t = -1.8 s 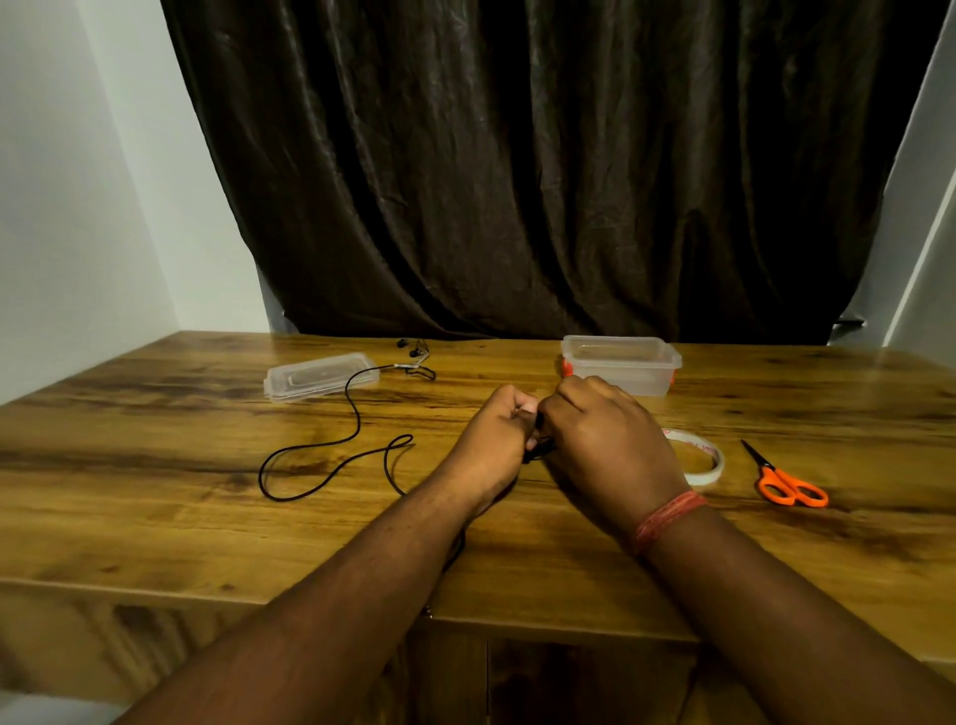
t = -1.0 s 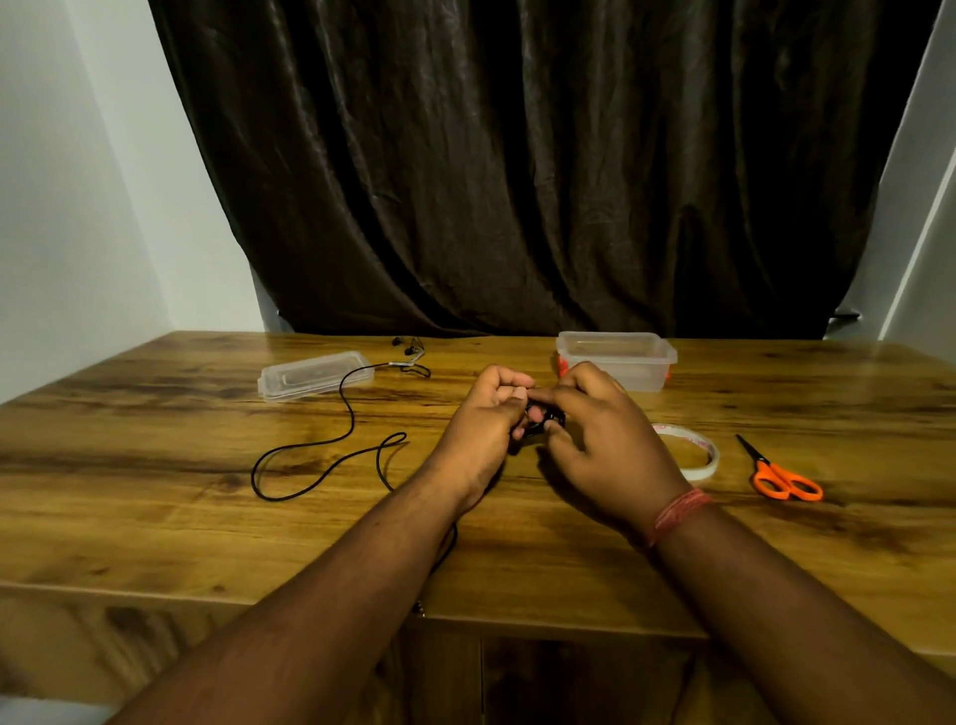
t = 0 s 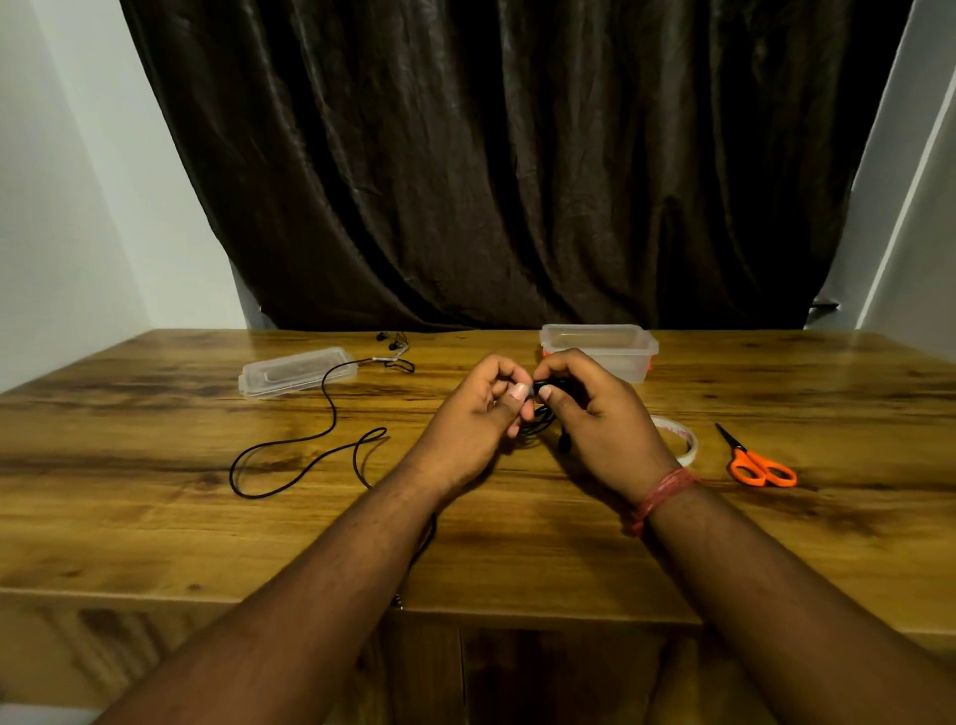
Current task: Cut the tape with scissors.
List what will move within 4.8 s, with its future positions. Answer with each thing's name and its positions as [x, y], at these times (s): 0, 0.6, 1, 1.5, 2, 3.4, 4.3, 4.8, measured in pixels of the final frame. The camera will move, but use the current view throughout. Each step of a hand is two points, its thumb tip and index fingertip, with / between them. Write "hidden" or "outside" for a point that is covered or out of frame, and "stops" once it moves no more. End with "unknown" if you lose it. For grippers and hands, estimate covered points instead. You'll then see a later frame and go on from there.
coiled black earphones: [548, 407] [544, 418] [530, 438] [540, 430] [539, 434] [518, 438] [514, 415] [529, 431]
left hand: [525, 385]/[535, 384] [528, 399]/[531, 396] [528, 404]/[530, 401] [531, 402]/[531, 413] [533, 410]/[533, 408] [516, 418]/[528, 404] [508, 378]/[514, 374] [526, 395]/[533, 396]
right hand: [545, 389]/[533, 379] [543, 408]/[528, 391] [541, 407]/[541, 402] [559, 391]/[549, 366] [551, 387]/[542, 375] [525, 428]/[525, 415] [532, 418]/[530, 414] [541, 404]/[542, 402]

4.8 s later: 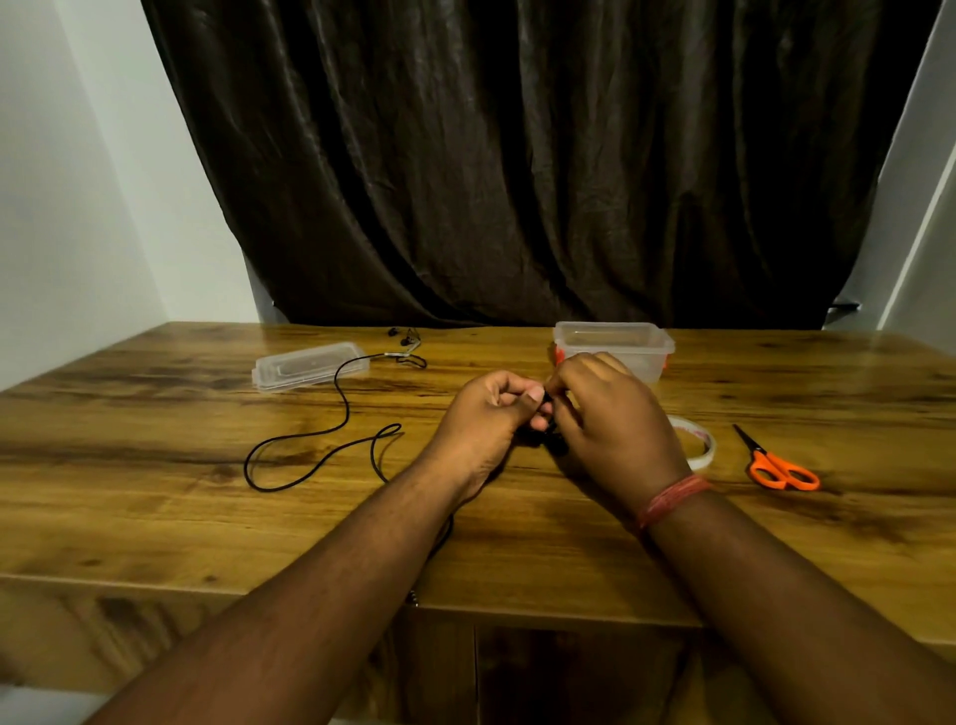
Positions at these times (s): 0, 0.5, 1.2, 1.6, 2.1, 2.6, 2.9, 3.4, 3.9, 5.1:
coiled black earphones: [541, 428] [531, 431] [520, 413] [527, 411] [526, 410] [531, 412] [537, 424] [549, 410] [548, 426] [549, 429]
left hand: [538, 392]/[545, 392] [535, 395]/[542, 393] [521, 374]/[536, 380] [530, 385]/[539, 372] [511, 375]/[520, 356] [518, 382]/[533, 363] [531, 389]/[546, 370] [535, 388]/[550, 380] [536, 396]/[549, 405] [539, 396]/[551, 396]
right hand: [553, 400]/[555, 399] [545, 402]/[547, 399] [527, 411]/[530, 403] [540, 407]/[542, 400] [540, 426]/[517, 404] [546, 406]/[549, 406] [534, 400]/[538, 391] [536, 415]/[542, 391] [538, 421]/[537, 403] [533, 422]/[532, 406]

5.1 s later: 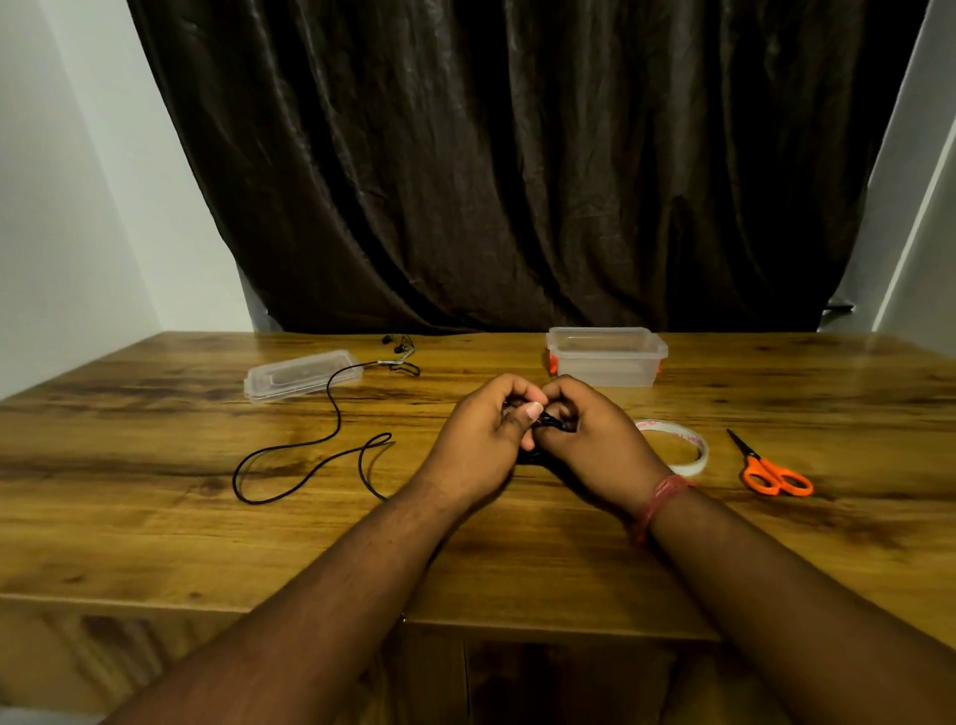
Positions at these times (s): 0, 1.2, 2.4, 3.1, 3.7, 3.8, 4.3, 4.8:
coiled black earphones: [545, 435] [551, 457] [553, 451] [553, 446] [553, 449] [556, 451] stops
right hand: [530, 428]/[528, 412] [544, 436]/[514, 417] [536, 423]/[534, 423] [554, 409]/[539, 413] [548, 413]/[540, 402] [550, 408]/[543, 394] [551, 402]/[556, 379] [555, 401]/[558, 376]

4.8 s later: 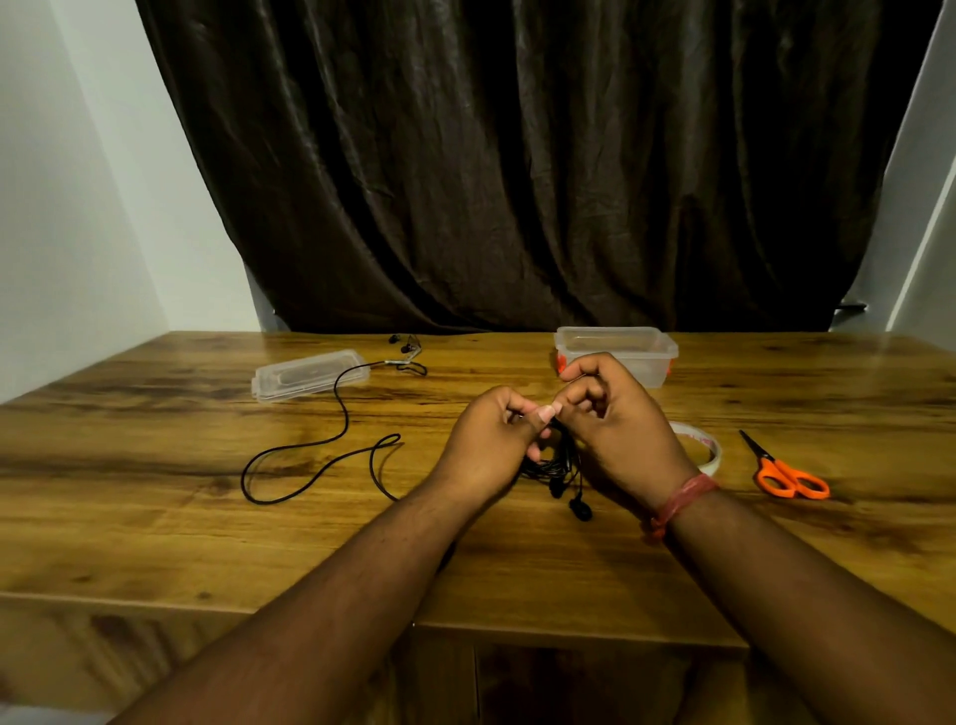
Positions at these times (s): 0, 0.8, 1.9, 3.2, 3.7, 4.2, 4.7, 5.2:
coiled black earphones: [556, 459] [535, 455] [552, 424] [545, 419] [544, 425] [545, 433] [537, 433] [535, 423]
left hand: [548, 405]/[542, 417] [524, 413]/[530, 410] [544, 402]/[537, 397] [528, 397]/[530, 393] [530, 399]/[534, 399] [534, 398]/[538, 402] [532, 406]/[542, 393] [520, 398]/[543, 394]
right hand: [555, 403]/[558, 378] [532, 423]/[524, 396] [556, 393]/[546, 381] [551, 397]/[549, 381] [536, 419]/[536, 395] [547, 407]/[544, 399] [548, 403]/[549, 385] [555, 395]/[550, 369]

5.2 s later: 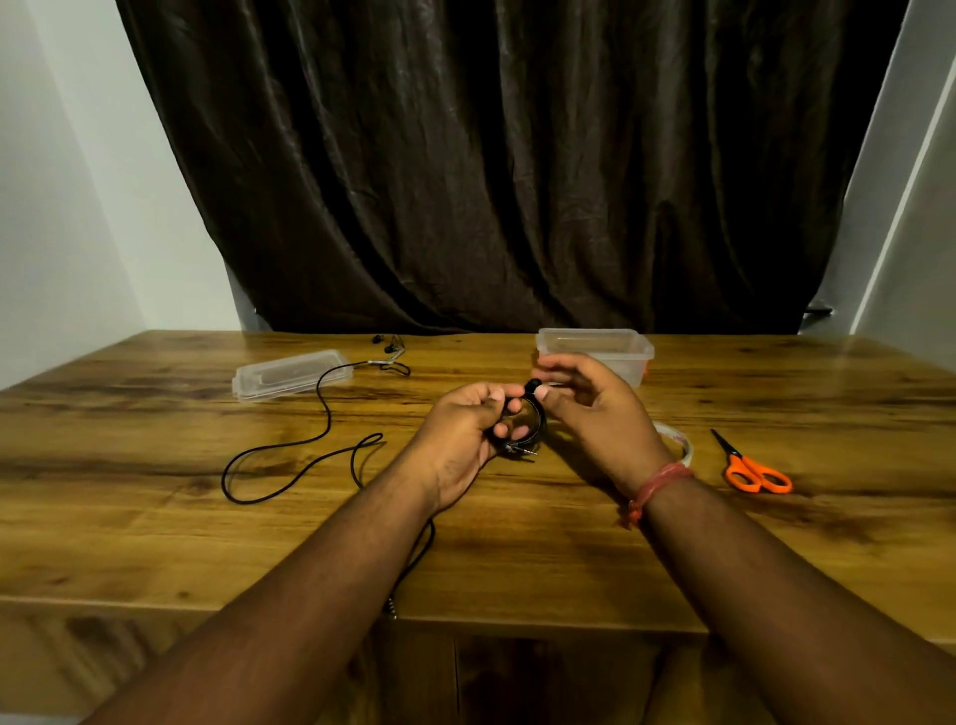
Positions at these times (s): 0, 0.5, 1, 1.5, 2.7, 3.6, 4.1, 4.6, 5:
coiled black earphones: [521, 422] [494, 412] [497, 399] [509, 395] [505, 399] [512, 398] [513, 399] [497, 391] [505, 411]
white tape roll: [672, 445] [594, 439] [531, 406] [535, 412] [545, 414] [543, 408] [544, 407] [538, 405] [558, 420]
left hand: [507, 397]/[529, 393] [484, 398]/[511, 391] [537, 411]/[515, 390] [535, 408]/[522, 399] [531, 405]/[519, 404] [530, 410]/[523, 407] [525, 411]/[523, 412] [502, 396]/[501, 404] [504, 394]/[511, 400]
right hand: [541, 394]/[537, 369] [589, 459]/[596, 446] [536, 420]/[525, 409] [547, 414]/[539, 403] [548, 410]/[540, 380] [548, 410]/[539, 379] [549, 408]/[540, 378] [564, 415]/[537, 402] [602, 435]/[570, 433]

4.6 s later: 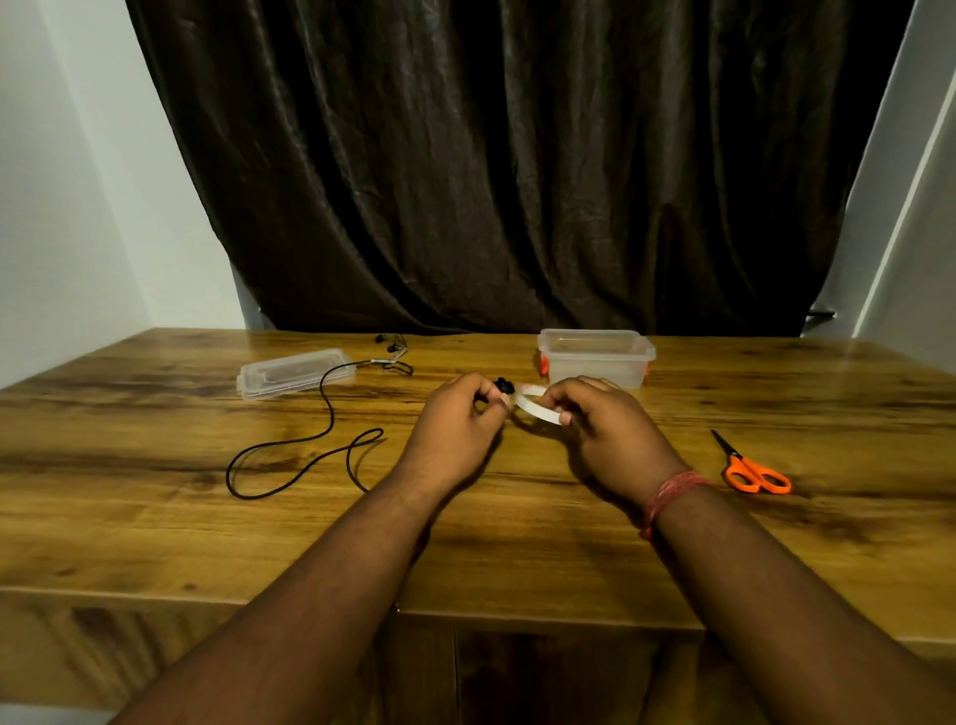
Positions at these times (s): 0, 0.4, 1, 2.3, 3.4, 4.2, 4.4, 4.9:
coiled black earphones: [500, 392] [508, 411] [516, 411] [523, 420] [517, 415] stops
white tape roll: [541, 405] [560, 421] [568, 415] [585, 429] [585, 424] [589, 419] [591, 418] [598, 415]
orange-handled scissors: [748, 469] [748, 469] [748, 469] [698, 470] [559, 453] stops
left hand: [505, 397]/[505, 405] [508, 395]/[514, 401] [509, 392]/[517, 392] [519, 400]/[526, 403] [510, 396]/[514, 396] stops
right hand: [567, 416]/[540, 403] [605, 436]/[573, 435] [600, 427]/[578, 424] [689, 473]/[704, 468] [559, 445]/[519, 469] [554, 462]/[514, 465] [559, 465]/[519, 465] [558, 464]/[524, 466]

